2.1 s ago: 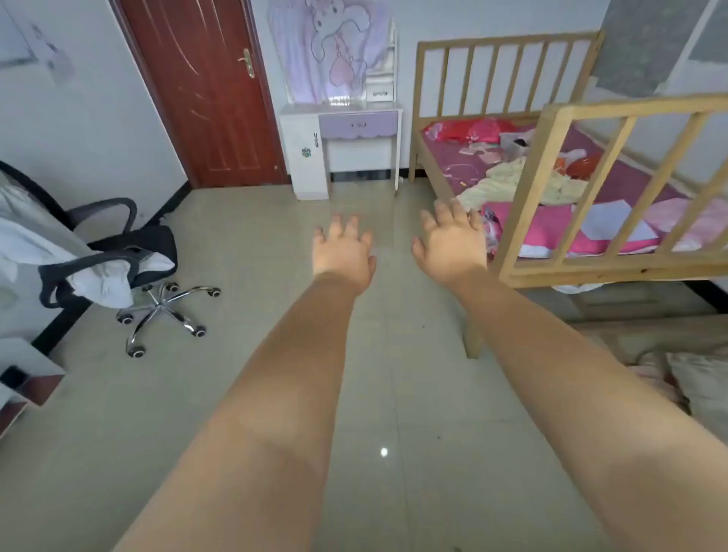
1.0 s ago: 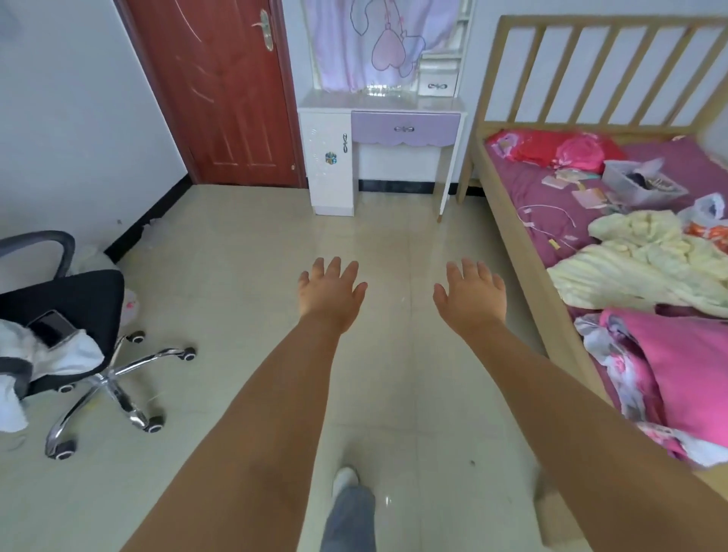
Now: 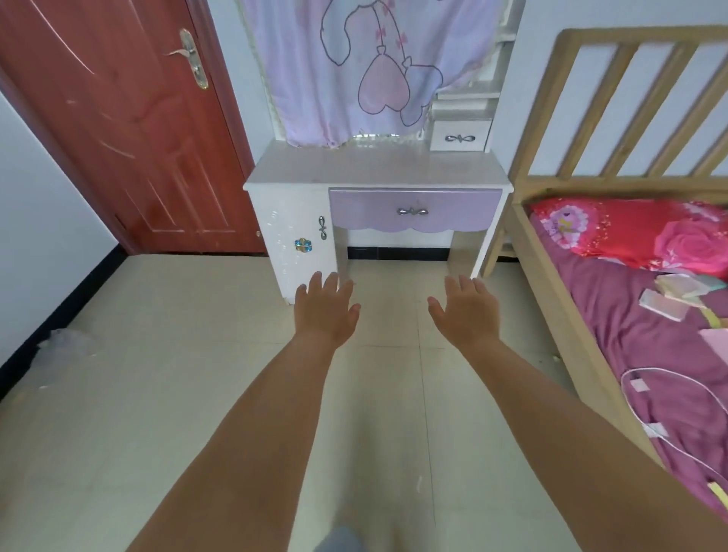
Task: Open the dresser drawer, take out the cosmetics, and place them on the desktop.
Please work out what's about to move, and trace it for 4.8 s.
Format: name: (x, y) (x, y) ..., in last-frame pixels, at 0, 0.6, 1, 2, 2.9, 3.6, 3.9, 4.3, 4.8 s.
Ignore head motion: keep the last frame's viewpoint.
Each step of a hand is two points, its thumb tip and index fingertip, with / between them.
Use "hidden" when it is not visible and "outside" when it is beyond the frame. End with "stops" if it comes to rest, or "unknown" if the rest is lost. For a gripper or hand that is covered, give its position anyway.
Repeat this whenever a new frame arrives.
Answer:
lilac dresser drawer: (413, 209) (413, 209) (413, 209) (420, 229) (422, 251) stops
peach eyeshadow palette: hidden hidden hidden (373, 200) (373, 200) (373, 200) (373, 200) (375, 206) (331, 187)
square silver cosmetic box: hidden hidden hidden (391, 206) (393, 216) (392, 221) (392, 220) (392, 219) (351, 194)
left hand: (356, 299)/(347, 275) (359, 186)/(357, 178) (368, 203)/(367, 195) (357, 224)/(358, 215) (365, 211)/(360, 215) (368, 224)/(363, 218) (371, 221)/(364, 217) (371, 216)/(368, 217) (325, 190)/(324, 192)
right hand: (432, 297)/(449, 282) (409, 196)/(418, 195) (402, 215)/(403, 221) (401, 214)/(406, 213) (384, 223)/(379, 213) (389, 225)/(386, 212) (388, 225)/(386, 212) (389, 223)/(388, 211) (348, 199)/(343, 185)

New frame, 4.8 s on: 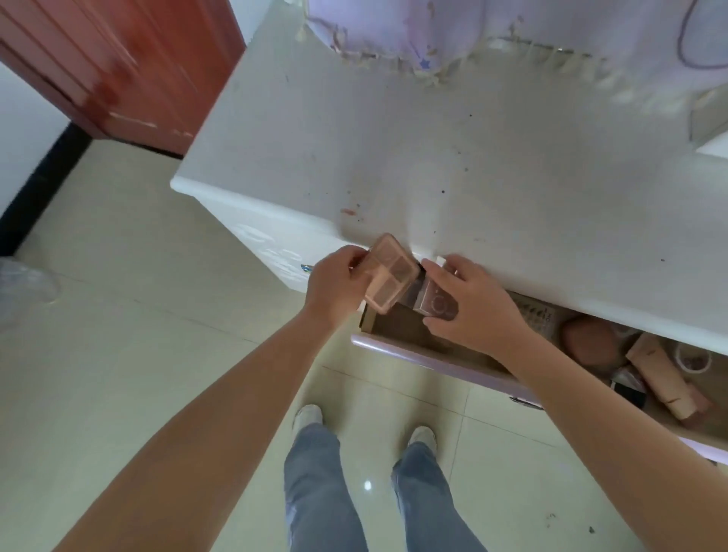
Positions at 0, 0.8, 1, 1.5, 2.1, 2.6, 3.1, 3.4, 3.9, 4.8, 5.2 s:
peach eyeshadow palette: (387, 273) (224, 159) stops
square silver cosmetic box: (438, 296) (298, 166) stops
rounded beige foundation bottle with black cap: (463, 307) (470, 310) (470, 310) (470, 310) (470, 310) (450, 307) (468, 322) (413, 258) (359, 180) (347, 177) (344, 191)
rectangular silver-purple cosmetic box: (420, 288) (420, 288) (420, 288) (415, 293) (430, 303) (553, 352) (555, 357) (525, 301) (437, 204) (411, 209) (411, 209)
left hand: (369, 266)/(368, 257) (210, 165)/(191, 149) (208, 168)/(193, 157) (358, 335)/(373, 316) (373, 319)/(375, 305) (473, 338)/(452, 300) (461, 345)/(465, 309) (416, 277)/(410, 219) (354, 197)/(340, 154) (356, 214)/(354, 199) (418, 353)/(410, 351)
right hand: (423, 317)/(422, 255) (291, 183)/(288, 169) (293, 196)/(303, 179) (420, 319)/(430, 273) (412, 315)/(419, 277) (538, 382)/(557, 352) (529, 384)/(557, 349) (507, 321)/(534, 279) (425, 221)/(431, 176) (400, 209)/(413, 194) (515, 367)/(534, 342)

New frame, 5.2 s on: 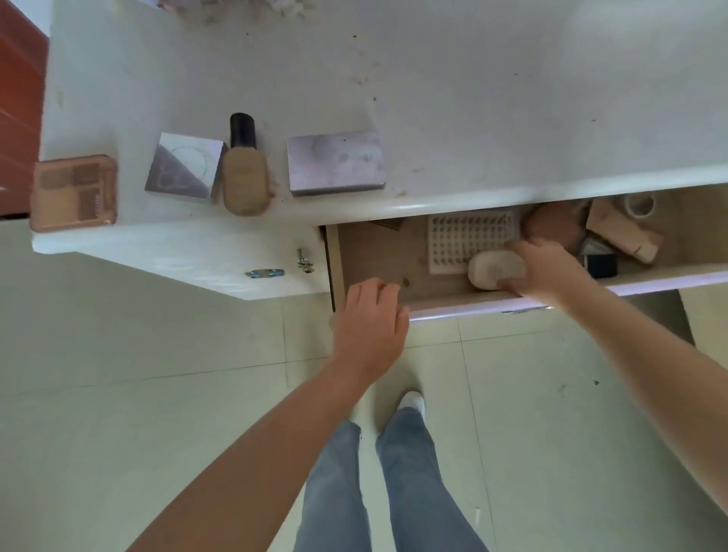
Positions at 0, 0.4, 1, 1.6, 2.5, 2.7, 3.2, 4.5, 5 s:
clear false eyelash tray: (469, 239) (469, 239) (483, 251) (471, 271) (474, 153) (474, 151) (461, 150) stops
white oval cosmetic bottle: (496, 270) (502, 264) (556, 263) (582, 250) (550, 136) (552, 135) (559, 132) stops
rounded pink compact: (555, 224) (555, 224) (555, 224) (555, 224) (555, 224) (555, 224) (555, 224) (577, 239) (625, 133)
tall brown foundation bottle with black cap: (595, 266) (595, 266) (595, 266) (595, 266) (595, 266) (595, 266) (595, 266) (707, 237) (704, 107)
left hand: (400, 311)/(392, 311) (428, 278)/(412, 264) (445, 276)/(459, 236) (450, 305)/(442, 252) (441, 204)/(453, 125) (449, 208)/(451, 121) (519, 286)/(494, 276) (590, 263)/(547, 228) (622, 165)/(603, 105)
right hand: (495, 281)/(503, 249) (500, 275)/(499, 252) (553, 268)/(561, 246) (572, 253)/(588, 232) (584, 99)/(577, 94) (584, 97)/(580, 96) (617, 259)/(602, 257) (707, 234)/(725, 210) (712, 59)/(706, 64)

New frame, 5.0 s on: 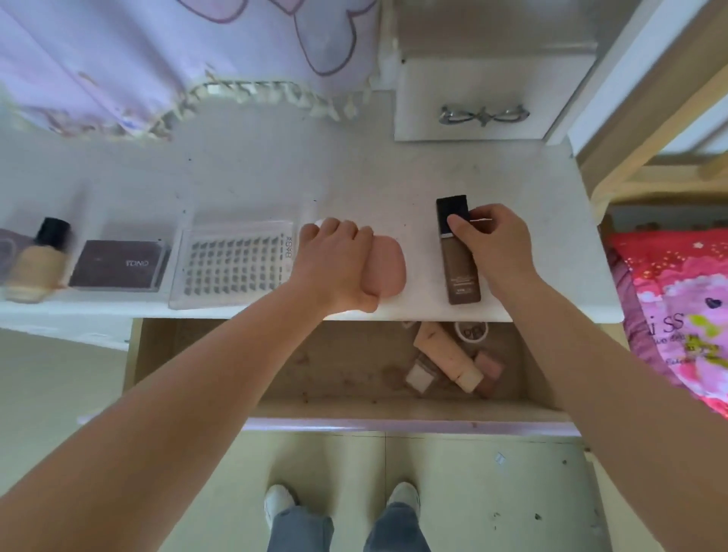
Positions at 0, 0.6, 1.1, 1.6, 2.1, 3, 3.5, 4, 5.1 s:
tall brown foundation bottle with black cap: (458, 250) (444, 246) stops
peach cosmetic tube: (447, 356) (447, 356) (443, 348) (514, 371) (564, 266) (549, 264) stops
small clear square highlighter case: (422, 376) (422, 376) (438, 378) (453, 380) (506, 255) (494, 257) stops
mauve blush in clear square case: hidden hidden hidden (460, 359) (460, 359) (451, 361) (447, 362) (477, 320) (475, 177)
small pink square blush case: (488, 370) (488, 370) (488, 370) (488, 370) (488, 370) (488, 373) (486, 375) (546, 316) (533, 176)
left hand: (375, 297)/(368, 238) (407, 315)/(397, 281) (436, 381)/(421, 366) (444, 374)/(443, 365) (504, 230)/(495, 221) (451, 365)/(458, 357) (426, 376)/(429, 361) (466, 355)/(458, 305) (482, 226)/(480, 200)
right hand: (448, 210)/(460, 212) (471, 235)/(469, 241) (461, 371)/(465, 361) (530, 365)/(526, 338) (570, 224)/(574, 200) (487, 378)/(491, 365) (488, 372)/(491, 343) (552, 353)/(545, 297) (557, 215)/(542, 205)

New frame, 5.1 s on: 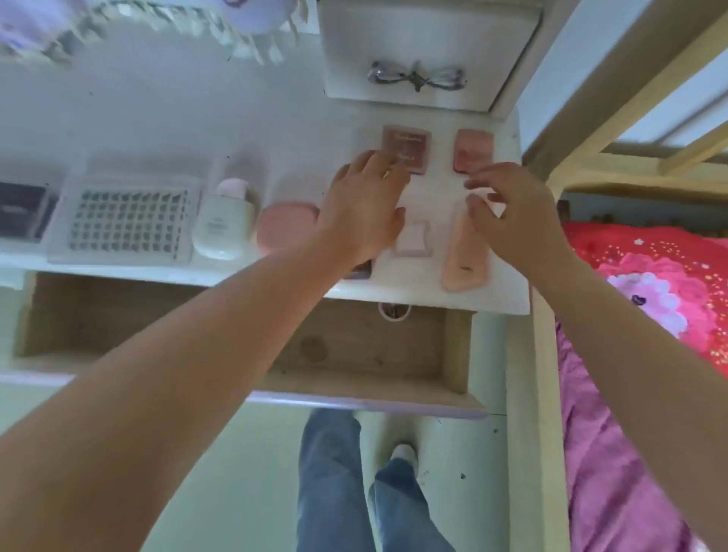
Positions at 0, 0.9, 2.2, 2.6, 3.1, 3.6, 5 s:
lilac dresser drawer: (250, 387) (222, 380) (250, 379) stops
small round white jar: (395, 311) (351, 314) (364, 290) (346, 130) stops
clear pale eyeshadow palette: (327, 296) (327, 296) (300, 316) (268, 152) (286, 142) (279, 131) (279, 131)
dark eyeshadow palette: (133, 275) (133, 275) (133, 275) (133, 275) (133, 275) (133, 275) (56, 338)
left hand: (396, 202)/(400, 171) (286, 397)/(286, 388) (284, 354)/(303, 265) (241, 176)/(254, 127) (268, 149)/(290, 113) (65, 345)/(84, 335) outside
right hand: (469, 197)/(462, 184) (343, 325)/(327, 277) (349, 310)/(337, 265) (332, 147)/(335, 108) (335, 152)/(334, 113) (188, 305)/(189, 298) (46, 375)/(54, 341)

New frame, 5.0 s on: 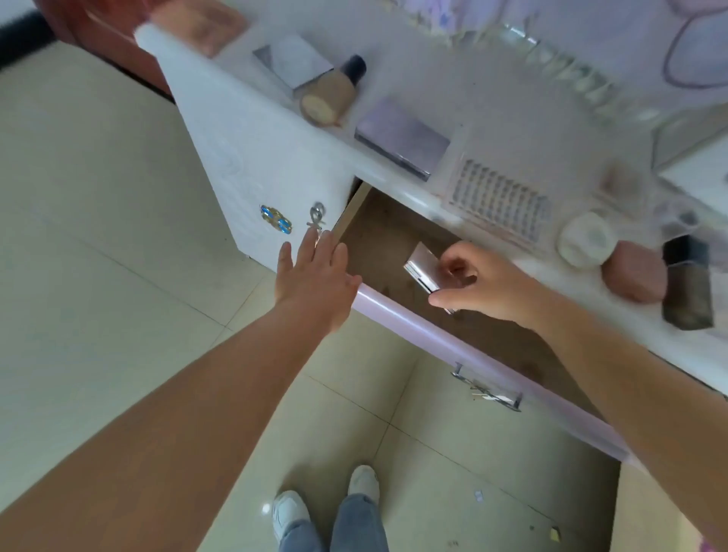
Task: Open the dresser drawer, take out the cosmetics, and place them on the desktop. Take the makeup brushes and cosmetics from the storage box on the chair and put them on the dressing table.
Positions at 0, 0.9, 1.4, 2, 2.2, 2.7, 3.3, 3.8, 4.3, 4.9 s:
lilac dresser drawer: (489, 364) (489, 364) (511, 373) (563, 317) (557, 312) (568, 299) (568, 299) hidden hidden hidden
dark eyeshadow palette: (430, 273) (554, 160) (556, 159) (556, 159) (556, 159) (556, 159) hidden hidden hidden hidden
left hand: (354, 266)/(343, 231) (471, 290)/(454, 259) (388, 342)/(425, 335) (449, 263)/(503, 213) (433, 275)/(475, 219) (453, 245)/(450, 213) outside unknown
right hand: (425, 302)/(431, 275) (573, 168)/(571, 156) (570, 406)/(580, 410) (579, 346)/(670, 299) (579, 346)/(660, 287) (577, 268)/(589, 242) outside unknown

